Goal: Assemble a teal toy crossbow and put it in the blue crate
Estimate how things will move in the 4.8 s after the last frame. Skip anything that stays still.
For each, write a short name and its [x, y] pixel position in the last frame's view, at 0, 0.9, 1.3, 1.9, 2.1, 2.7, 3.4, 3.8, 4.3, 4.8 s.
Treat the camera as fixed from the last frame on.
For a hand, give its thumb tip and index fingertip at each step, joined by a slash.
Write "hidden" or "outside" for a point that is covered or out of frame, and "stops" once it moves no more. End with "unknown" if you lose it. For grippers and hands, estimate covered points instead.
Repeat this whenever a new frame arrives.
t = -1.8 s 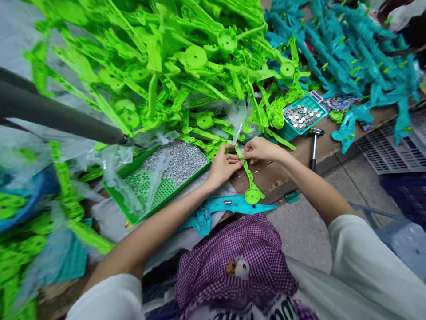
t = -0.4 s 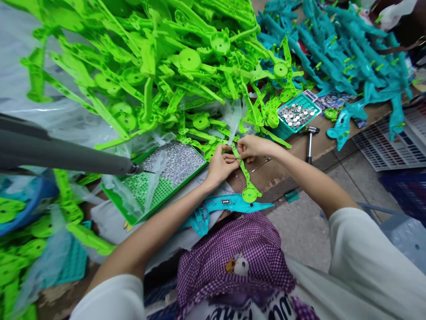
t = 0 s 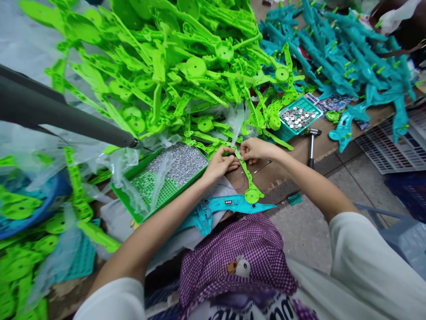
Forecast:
left hand: [239, 154]/[232, 153] [241, 160]/[237, 155] [240, 159]/[242, 156] stops
right hand: [241, 159]/[243, 157] [246, 158]/[243, 160] [243, 158]/[241, 159] [249, 168]/[248, 169] [247, 176]/[246, 176] [254, 178]/[247, 177] [255, 178]/[252, 179] [254, 179]/[252, 178] [250, 178]/[248, 179] [251, 176]/[252, 178]

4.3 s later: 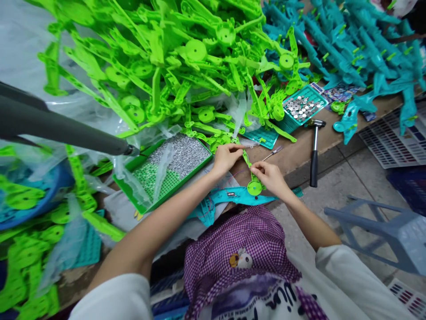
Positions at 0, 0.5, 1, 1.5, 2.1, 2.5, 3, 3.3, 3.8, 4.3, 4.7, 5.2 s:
left hand: [241, 152]/[244, 147] [241, 151]/[244, 147] [241, 151]/[244, 147] [243, 152]/[244, 148] [243, 151]/[243, 149] [244, 152]/[240, 149] [244, 152]/[240, 149] [245, 152]/[241, 150] [245, 153]/[240, 150] [241, 157]/[242, 144] [245, 186]/[246, 184] [246, 190]/[249, 183]
right hand: [252, 170]/[250, 171] [253, 168]/[254, 170] [253, 170]/[254, 171] [250, 171]/[256, 165] [248, 171]/[252, 170] [250, 170]/[243, 154] [249, 170]/[242, 157] [249, 170]/[243, 161] [249, 170]/[243, 159] [248, 172]/[244, 165] stops

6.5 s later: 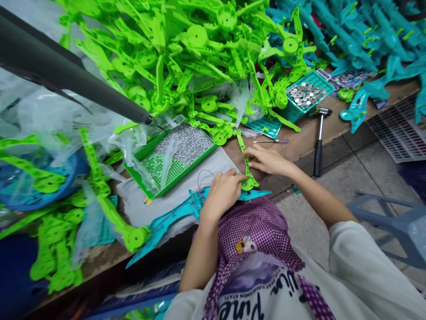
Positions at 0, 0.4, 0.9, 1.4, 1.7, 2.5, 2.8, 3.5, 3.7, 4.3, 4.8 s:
left hand: [237, 181]/[246, 179] [235, 190]/[245, 178] [243, 182]/[241, 181] [244, 185]/[245, 183] [240, 180]/[245, 180] [240, 187]/[247, 181] [237, 187]/[243, 181] [237, 189]/[242, 180] [235, 188]/[241, 179] [230, 192]/[236, 191] [231, 190]/[235, 190]
right hand: [249, 164]/[242, 157] [250, 164]/[243, 159] [250, 164]/[243, 159] [250, 164]/[242, 161] [249, 164]/[243, 168] [252, 165]/[247, 169] [252, 166]/[248, 170] [245, 175]/[249, 170] [246, 174]/[249, 170] [245, 174]/[248, 170] [246, 174]/[246, 167]

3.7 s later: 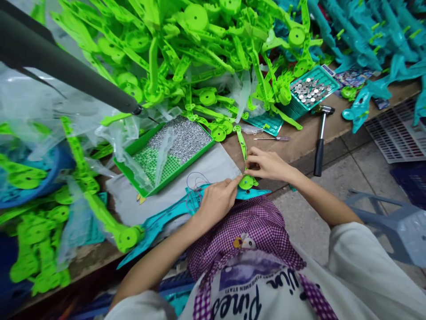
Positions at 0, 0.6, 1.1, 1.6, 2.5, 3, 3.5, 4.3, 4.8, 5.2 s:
teal crossbow body: [193, 201] [193, 201] [193, 201] [193, 201] [193, 201] [196, 206] [196, 208] [195, 207] [196, 208] [182, 202]
left hand: [234, 186]/[240, 177] [229, 191]/[234, 189] [230, 189]/[234, 188] [235, 194]/[237, 193] [232, 190]/[235, 191] [220, 185]/[227, 186] unknown
right hand: [245, 172]/[248, 168] [245, 172]/[248, 168] [245, 172]/[245, 165] [246, 172]/[245, 166] [244, 192]/[240, 187] [244, 191]/[242, 190] [243, 191]/[242, 190] [244, 193]/[233, 190] [244, 194]/[234, 190] [190, 190]/[180, 182]

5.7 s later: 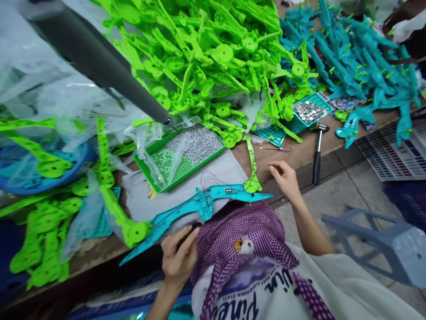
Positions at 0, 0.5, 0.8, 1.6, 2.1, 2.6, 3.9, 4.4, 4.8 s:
translucent plastic limb insert: [178, 155] [178, 155] [178, 157] [216, 202] [266, 157] [256, 162] [258, 170] stops
left hand: [190, 236]/[200, 229] [142, 171]/[140, 166] [177, 164]/[174, 164] [185, 209]/[205, 206] [248, 166]/[244, 152] [253, 168]/[250, 154] [260, 175]/[249, 148] stops
right hand: [270, 167]/[267, 166] [254, 172]/[251, 170] [241, 186]/[236, 185] [217, 213]/[217, 202] [267, 162]/[268, 164] [257, 168]/[258, 166] [252, 150]/[244, 141] [255, 148]/[249, 141] [251, 150]/[239, 144]

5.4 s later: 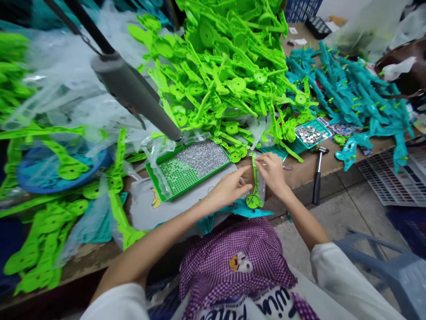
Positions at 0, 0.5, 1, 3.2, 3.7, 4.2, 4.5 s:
green crossbow limb cover half: hidden hidden hidden hidden hidden [295, 128] [264, 178]
left hand: [250, 184]/[253, 166] [179, 251]/[180, 241] [188, 181]/[188, 171] unknown
right hand: [249, 158]/[248, 160] [242, 148]/[242, 149] [238, 74]/[244, 82] [285, 145]/[283, 146] [290, 141]/[291, 141] [282, 159]/[274, 160] [258, 218]/[253, 215]

